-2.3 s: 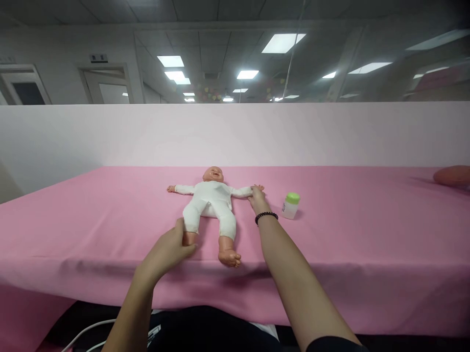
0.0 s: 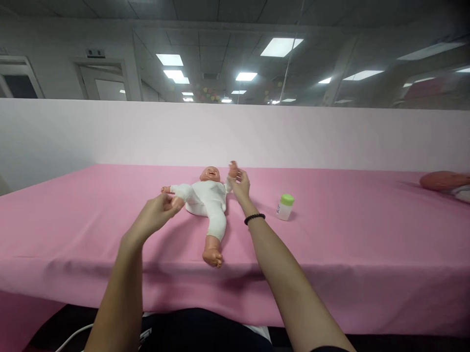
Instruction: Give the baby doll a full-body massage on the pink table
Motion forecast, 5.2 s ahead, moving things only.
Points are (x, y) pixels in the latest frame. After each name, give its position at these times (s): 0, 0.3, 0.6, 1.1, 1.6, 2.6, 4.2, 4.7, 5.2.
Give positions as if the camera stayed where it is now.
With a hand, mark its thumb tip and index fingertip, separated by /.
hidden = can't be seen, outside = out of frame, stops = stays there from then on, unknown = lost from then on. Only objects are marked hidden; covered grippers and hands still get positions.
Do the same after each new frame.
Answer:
left hand: (183, 208)/(176, 211) (170, 221)/(164, 222) (198, 189)/(193, 187) (174, 216)/(169, 215) (186, 205)/(180, 203) (176, 225)/(168, 225) (174, 184)/(164, 187) (179, 176)/(171, 172) (196, 179)/(196, 175)

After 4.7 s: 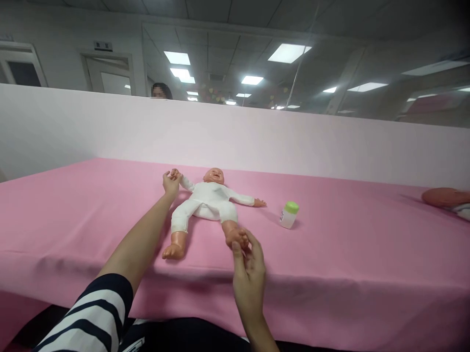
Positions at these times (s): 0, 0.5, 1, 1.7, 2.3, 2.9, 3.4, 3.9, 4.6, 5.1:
left hand: (181, 175)/(172, 171) (198, 180)/(198, 176) (192, 176)/(189, 173) (182, 180)/(178, 177) (185, 179)/(181, 174) (201, 185)/(199, 178) (193, 178)/(190, 175) (179, 178)/(174, 178) (187, 177)/(183, 175) (203, 185)/(199, 179)
right hand: (237, 243)/(241, 229) (229, 194)/(228, 186) (241, 217)/(255, 206) (245, 245)/(260, 234) (237, 230)/(251, 221) (213, 192)/(220, 186) (225, 211)/(235, 205) (241, 239)/(257, 232) (236, 228)/(250, 225) (221, 197)/(229, 194)

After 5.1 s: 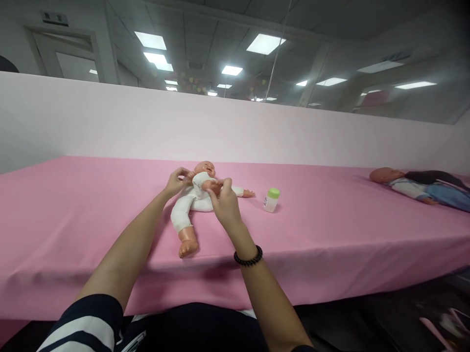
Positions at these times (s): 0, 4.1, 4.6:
left hand: (191, 179)/(187, 174) (208, 227)/(214, 226) (217, 288)/(217, 282)
right hand: (211, 189)/(218, 185) (190, 171)/(199, 170) (195, 169)/(209, 171)

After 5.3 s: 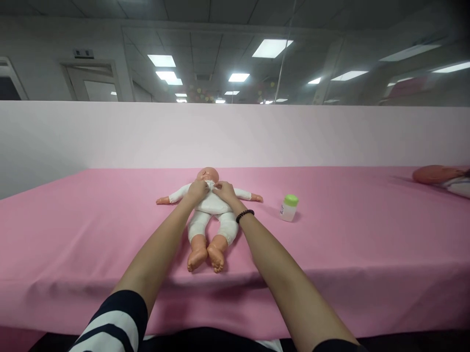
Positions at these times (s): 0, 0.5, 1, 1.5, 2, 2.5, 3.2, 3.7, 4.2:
left hand: (207, 188)/(208, 191) (205, 187)/(207, 188) (207, 192)/(208, 193) (210, 195)/(208, 196) (211, 197)/(208, 198) (210, 203)/(209, 202) (210, 205)/(210, 204) unknown
right hand: (214, 189)/(213, 188) (215, 190)/(213, 189) (215, 194)/(213, 194) (216, 196)/(216, 197) (218, 198)/(217, 199) (217, 203)/(217, 202) (217, 205)/(215, 204) (218, 200)/(215, 201) (218, 203)/(219, 202)

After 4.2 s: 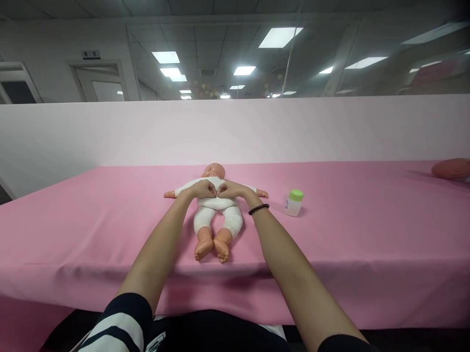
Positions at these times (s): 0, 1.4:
left hand: (213, 196)/(211, 195) (211, 185)/(211, 183)
right hand: (222, 198)/(223, 197) (220, 186)/(219, 189)

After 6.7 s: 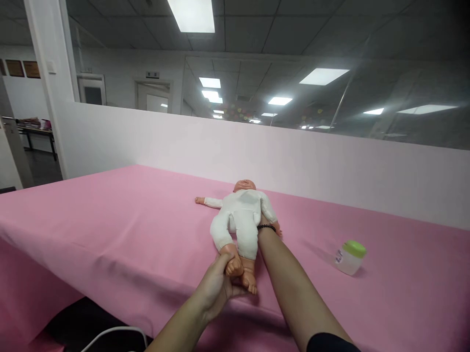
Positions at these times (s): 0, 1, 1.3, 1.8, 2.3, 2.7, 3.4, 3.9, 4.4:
baby doll in white bodysuit: (239, 214) (248, 221) (250, 218) (246, 217) (241, 225) stops
left hand: (235, 244)/(233, 267) (251, 268)/(231, 231) (258, 262)/(259, 264) (245, 186)/(244, 183) unknown

